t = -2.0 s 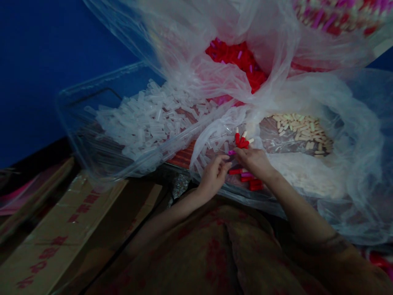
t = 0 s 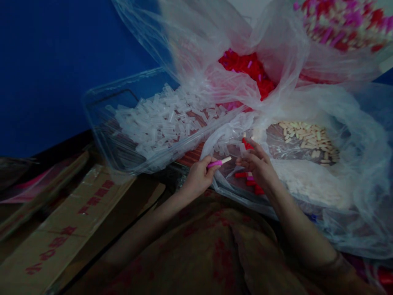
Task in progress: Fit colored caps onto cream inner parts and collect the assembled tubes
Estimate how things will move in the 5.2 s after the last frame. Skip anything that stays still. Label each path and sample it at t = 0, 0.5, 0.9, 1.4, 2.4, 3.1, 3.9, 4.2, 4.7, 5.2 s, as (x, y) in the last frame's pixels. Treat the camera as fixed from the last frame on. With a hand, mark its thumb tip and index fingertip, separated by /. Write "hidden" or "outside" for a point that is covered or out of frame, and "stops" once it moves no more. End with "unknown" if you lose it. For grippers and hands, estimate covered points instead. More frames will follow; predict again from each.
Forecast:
pink tube with cream tip: (219, 163) (230, 166) (234, 168) (250, 174) (254, 180) (253, 180) (247, 178) stops
red tube with cream tip: hidden hidden hidden hidden hidden (253, 151) (232, 155) (226, 161) (230, 159) (236, 166)
clear plastic cap: (241, 159) (245, 160) (242, 168) hidden hidden hidden hidden hidden hidden hidden
clear plastic cap: hidden hidden hidden hidden hidden hidden hidden hidden (250, 152) (248, 165)
left hand: (219, 165)/(219, 167) (231, 168)/(230, 169) (234, 169)/(234, 172) (238, 175)/(243, 179) (249, 182)/(253, 185) (246, 184)/(243, 179) (240, 158)/(238, 164) (230, 162)/(230, 160) (230, 163)/(230, 162) (237, 167)/(236, 168)
right hand: (245, 154)/(244, 140) (246, 163)/(252, 156) (248, 170)/(242, 166) (253, 173)/(254, 182) (265, 186)/(252, 178) (253, 154)/(256, 150) (242, 163)/(242, 165) (237, 151)/(237, 150) (252, 153)/(250, 144) (244, 168)/(240, 167)

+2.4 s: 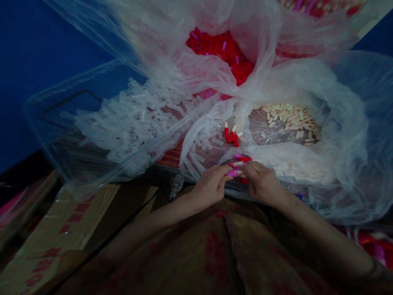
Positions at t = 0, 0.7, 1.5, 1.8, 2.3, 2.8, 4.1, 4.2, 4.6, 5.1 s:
red tube with cream tip: hidden (236, 142) (211, 150) (206, 157) (208, 155) (215, 161) (224, 157) (223, 156) (220, 159) (225, 160)
clear plastic cap: hidden hidden hidden hidden (227, 144) (227, 159) (229, 152) (229, 152) (229, 157) (230, 160)
left hand: (230, 175)/(236, 177) (232, 176)/(229, 171) (218, 152)/(219, 158) (209, 158)/(210, 156) (208, 159)/(209, 158) (215, 162)/(216, 163) (226, 163)/(221, 163) (225, 161)/(222, 162) (221, 160)/(221, 162) (218, 164)/(224, 164)
right hand: (247, 177)/(234, 170) (236, 145)/(239, 141) (222, 157)/(223, 158) (219, 144)/(220, 143) (228, 146)/(228, 136) (223, 162)/(219, 162) (237, 143)/(228, 148) (232, 148)/(224, 148) (231, 160)/(229, 157) (230, 158)/(236, 170)

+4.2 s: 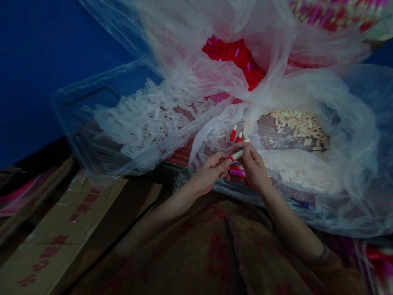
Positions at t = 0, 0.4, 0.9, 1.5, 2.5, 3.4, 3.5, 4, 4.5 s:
red tube with cream tip: (235, 157) (231, 159) (235, 161) (244, 160) hidden hidden hidden hidden hidden
red tube with cream tip: hidden hidden hidden hidden (224, 176) (223, 163) (224, 162) (224, 163) (229, 164)
clear plastic cap: (240, 153) (240, 158) (240, 161) (250, 160) hidden hidden hidden hidden hidden
clear plastic cap: hidden hidden hidden hidden hidden (237, 149) (238, 153) (233, 161) (234, 164)
left hand: (236, 162)/(232, 162) (231, 160)/(231, 162) (228, 164)/(234, 164) (242, 163)/(239, 162) (212, 161)/(214, 160) (223, 169)/(224, 166) (222, 167)/(225, 164) (223, 166)/(223, 165) (222, 166)/(226, 168)
right hand: (244, 149)/(235, 149) (241, 160)/(239, 158) (241, 159)/(245, 171) (255, 149)/(253, 148) (218, 145)/(217, 146) (238, 150)/(234, 148) (239, 154)/(234, 153) (236, 162)/(231, 160) (236, 163)/(234, 169)

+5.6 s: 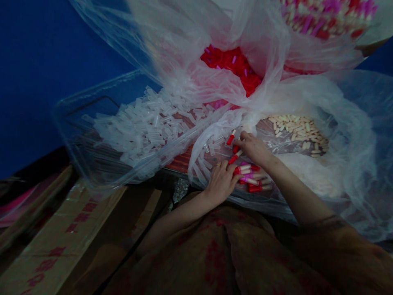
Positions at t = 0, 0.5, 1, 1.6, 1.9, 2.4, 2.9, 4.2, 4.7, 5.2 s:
red tube with cream tip: (236, 148) (226, 162) (220, 159) (220, 159) (221, 160) (226, 163) (232, 167) hidden hidden hidden
red tube with cream tip: (231, 138) (231, 138) (231, 138) (231, 138) (231, 138) (231, 138) (231, 138) (222, 159) (212, 155) (222, 161)
clear plastic cap: hidden hidden hidden (238, 152) (237, 152) (232, 161) (236, 167) hidden hidden hidden
clear plastic cap: hidden hidden hidden hidden hidden hidden hidden hidden (237, 141) (235, 156)
left hand: (240, 175)/(236, 170) (230, 163)/(229, 160) (223, 165)/(221, 161) (224, 164)/(221, 161) (224, 164)/(222, 161) (222, 166)/(225, 168) (224, 170)/(231, 168) (225, 165)/(225, 160) (218, 161)/(215, 159) (225, 164)/(223, 163)
right hand: (240, 147)/(234, 146) (235, 168)/(227, 162) (232, 147)/(234, 145) (243, 155)/(238, 153) (243, 155)/(237, 153) (237, 162)/(234, 164) (235, 162)/(236, 173) (233, 146)/(232, 144) (238, 143)/(236, 139) (237, 156)/(233, 155)

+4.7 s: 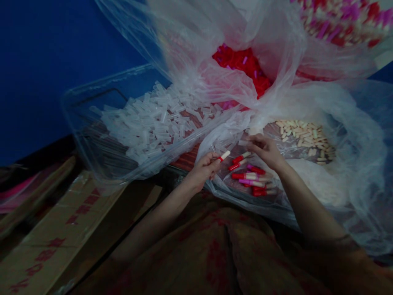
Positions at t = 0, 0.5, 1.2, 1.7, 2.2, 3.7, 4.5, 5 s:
red tube with cream tip: (223, 157) (233, 163) (241, 168) (243, 167) (242, 160) hidden hidden hidden
clear plastic cap: (244, 143) (244, 158) (244, 166) (246, 163) (248, 159) hidden hidden hidden
bunch of red and pink capped tubes: (252, 179) (252, 179) (252, 179) (252, 179) (252, 179) (254, 174) (248, 161) (251, 161)
left hand: (225, 162)/(222, 160) (233, 166)/(231, 165) (235, 170)/(237, 173) (231, 167)/(237, 166) (242, 161)/(238, 168) (248, 181)/(245, 165) (242, 164)/(236, 153) (265, 157)/(264, 146)
right hand: (246, 145)/(244, 141) (246, 159)/(242, 157) (249, 165)/(244, 170) (247, 160)/(245, 170) (256, 158)/(250, 157) (263, 182)/(261, 178) (262, 165)/(257, 161) (265, 166)/(254, 161)

